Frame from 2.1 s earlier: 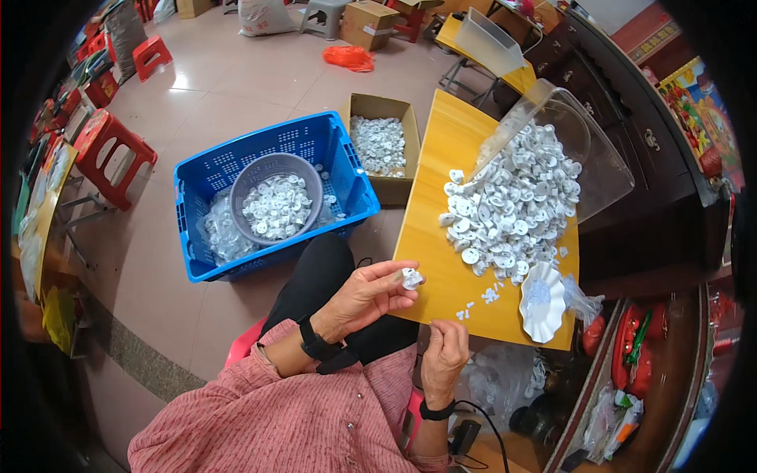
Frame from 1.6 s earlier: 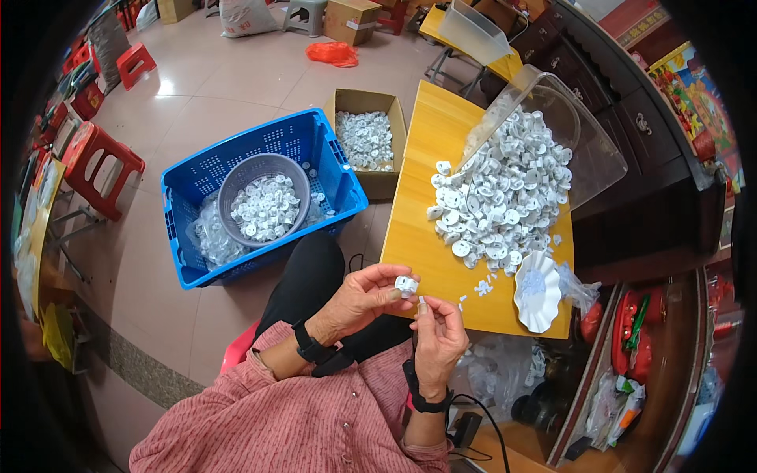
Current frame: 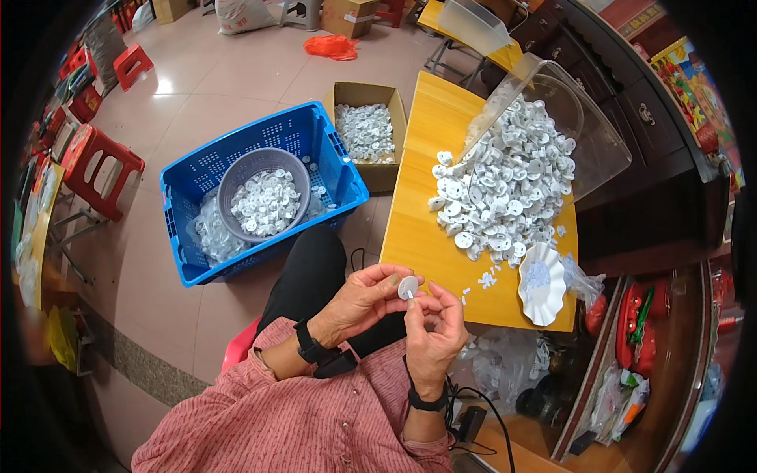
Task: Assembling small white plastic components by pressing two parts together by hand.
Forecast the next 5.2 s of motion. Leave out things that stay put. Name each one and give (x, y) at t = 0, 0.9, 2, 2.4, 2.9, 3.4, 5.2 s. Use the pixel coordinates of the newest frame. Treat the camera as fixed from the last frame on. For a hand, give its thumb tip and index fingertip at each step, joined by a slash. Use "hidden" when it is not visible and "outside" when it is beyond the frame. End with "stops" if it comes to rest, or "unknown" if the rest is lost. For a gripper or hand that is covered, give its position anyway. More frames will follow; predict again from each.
white plastic disc: (408, 287) (408, 293) (400, 285) (402, 287) (400, 289) (333, 221) hidden
left hand: (394, 275)/(410, 272) (398, 282)/(412, 278) (393, 273)/(406, 272) (392, 272)/(406, 272) (391, 269)/(404, 272) (322, 209)/(333, 209) (258, 240)/(259, 236)
right hand: (413, 302)/(430, 285) (418, 301)/(429, 283) (413, 292)/(423, 284) (406, 292)/(411, 296) (406, 289)/(408, 294) (401, 294)/(406, 300) (400, 304)/(405, 306)

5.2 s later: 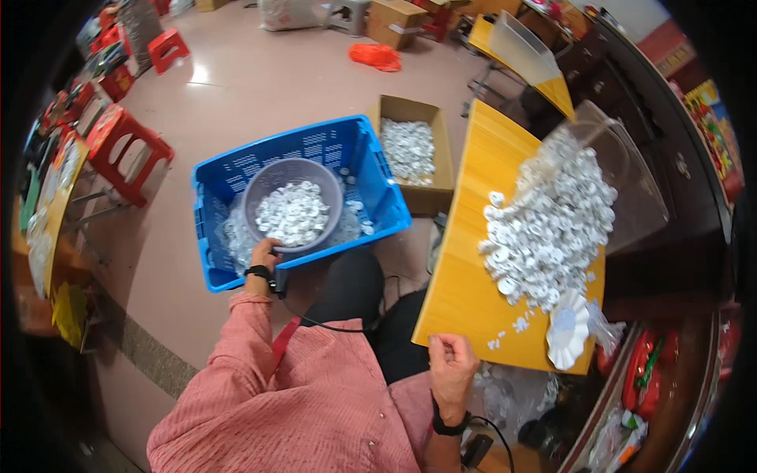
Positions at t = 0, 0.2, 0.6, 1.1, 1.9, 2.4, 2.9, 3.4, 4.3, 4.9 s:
white plastic disc: (506, 285) (506, 285) (506, 285) (506, 285) (501, 295) (498, 302) (479, 338) (474, 351) (471, 350) (467, 354)
small white plastic pin: hidden hidden hidden hidden (486, 348) (487, 348) (476, 347) (469, 351) (461, 349) hidden
left hand: (279, 249)/(280, 245) (258, 252)/(257, 242) (254, 207)/(249, 208) (471, 285)/(475, 277) (487, 292)/(490, 284) (483, 304)/(493, 284) (465, 340)/(474, 320) (453, 346)/(464, 331) (452, 354)/(462, 337) (455, 360)/(464, 343)
right hand: (433, 339)/(438, 341) (426, 335)/(430, 335) (481, 346)/(484, 345) (487, 351)/(493, 341) (486, 358)/(491, 352) (488, 352)/(488, 350) (478, 353)/(481, 351) (469, 352)/(476, 352) (464, 353)/(469, 353) (462, 355)/(467, 355)

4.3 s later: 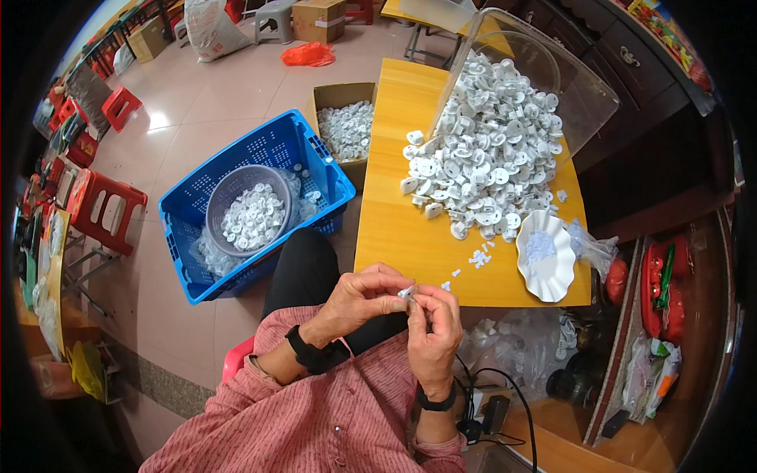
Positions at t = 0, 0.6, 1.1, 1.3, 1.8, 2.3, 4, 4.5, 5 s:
white plastic disc: (433, 210) (433, 210) (433, 210) (433, 210) hidden hidden (396, 278) stops
small white plastic pin: hidden hidden hidden hidden hidden hidden (424, 278) (412, 281) (403, 283)
left hand: (403, 306)/(412, 285) (405, 311)/(413, 291) (249, 204)/(246, 196) (270, 202)/(262, 195) (433, 211)/(430, 203) (429, 232)/(421, 226) (392, 277)/(399, 266) (384, 272)/(398, 258) (380, 273)/(398, 261)
right hand: (416, 302)/(421, 301) (415, 305)/(419, 304) (453, 295)/(457, 293) (461, 293)/(465, 290) (459, 298)/(458, 276) (462, 310)/(464, 296) (429, 279)/(433, 273) (414, 285)/(417, 279) (407, 284)/(410, 283)

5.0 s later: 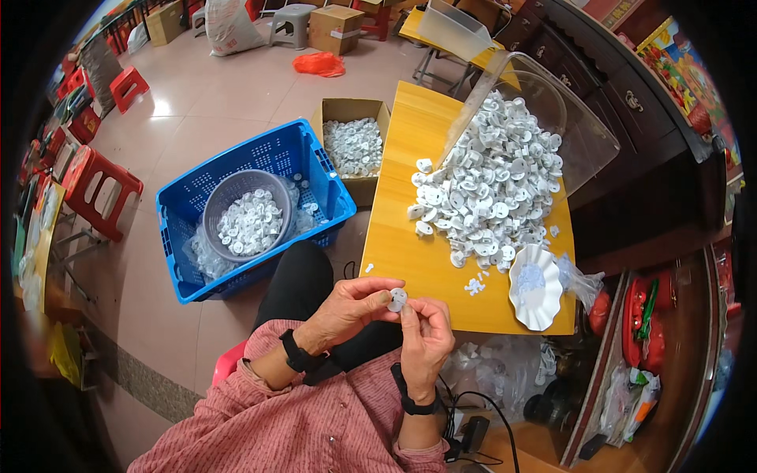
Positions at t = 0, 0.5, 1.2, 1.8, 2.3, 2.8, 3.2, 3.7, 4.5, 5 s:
white plastic disc: (415, 212) (415, 212) (415, 212) (415, 212) (415, 212) (415, 212) (415, 212) (414, 219) (366, 271) (380, 295)
small white plastic pin: (369, 267) (369, 267) (369, 267) (369, 267) (369, 267) (369, 267) hidden hidden hidden (390, 302)
left hand: (383, 294)/(400, 284) (386, 297)/(399, 286) (391, 297)/(401, 288) (393, 296)/(404, 289) (366, 275)/(375, 269) (248, 205)/(251, 207) (400, 218)/(398, 213) (410, 227)/(413, 215) (362, 270)/(373, 255) (378, 295)/(388, 281)
right hand: (407, 306)/(410, 305) (406, 309)/(408, 307) (400, 309)/(406, 308) (401, 305)/(407, 307) (406, 305)/(409, 308) (395, 303)/(398, 294) (353, 290)/(372, 274) (392, 302)/(398, 300) (401, 328)/(401, 320) (399, 309)/(398, 300)

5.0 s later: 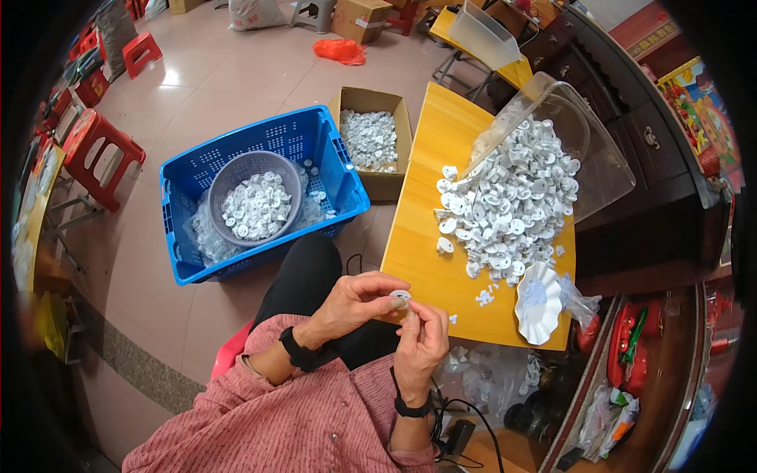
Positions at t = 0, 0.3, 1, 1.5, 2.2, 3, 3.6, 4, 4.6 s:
white plastic disc: (400, 299) (404, 301) (404, 305) (399, 301) (339, 233) hidden hidden hidden hidden
left hand: (396, 299)/(406, 285) (395, 303)/(408, 289) (397, 312)/(409, 295) (394, 308)/(406, 293) (341, 234)/(346, 225) (417, 389)/(417, 397) (421, 377)/(423, 381) (409, 366)/(412, 366) (416, 380)/(423, 373)
right hand: (414, 314)/(413, 305) (416, 312)/(418, 303) (408, 316)/(426, 302) (406, 315)/(423, 301) (403, 314)/(415, 306) (430, 273)/(439, 266) (356, 319)/(370, 313) (338, 337)/(350, 329) (300, 379)/(291, 360)

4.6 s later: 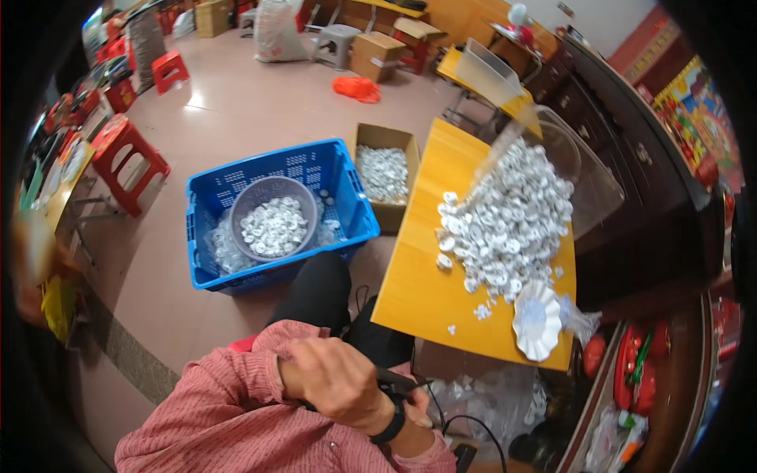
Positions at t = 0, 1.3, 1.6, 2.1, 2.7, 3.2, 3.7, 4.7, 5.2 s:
white plastic disc: (445, 261) (445, 261) (445, 261) (445, 261) (432, 280) (422, 296) (411, 314) (406, 313) hidden
small white plastic pin: hidden (456, 331) (456, 331) (456, 331) (456, 331) (456, 331) (456, 331) (439, 324) (438, 321)
left hand: (414, 379)/(421, 375) (436, 441)/(444, 430) (437, 437)/(436, 433) (429, 344)/(423, 352) (439, 273)/(439, 265) (421, 307)/(425, 283) (410, 312)/(418, 305) (403, 315)/(411, 304) unknown
right hand: (304, 361)/(299, 339) (376, 399)/(386, 389) (318, 381)/(323, 370) (458, 349)/(462, 343) (447, 351)/(451, 340) (454, 345)/(457, 343) (445, 350)/(449, 334) (429, 348)/(444, 333) (422, 345)/(442, 330)

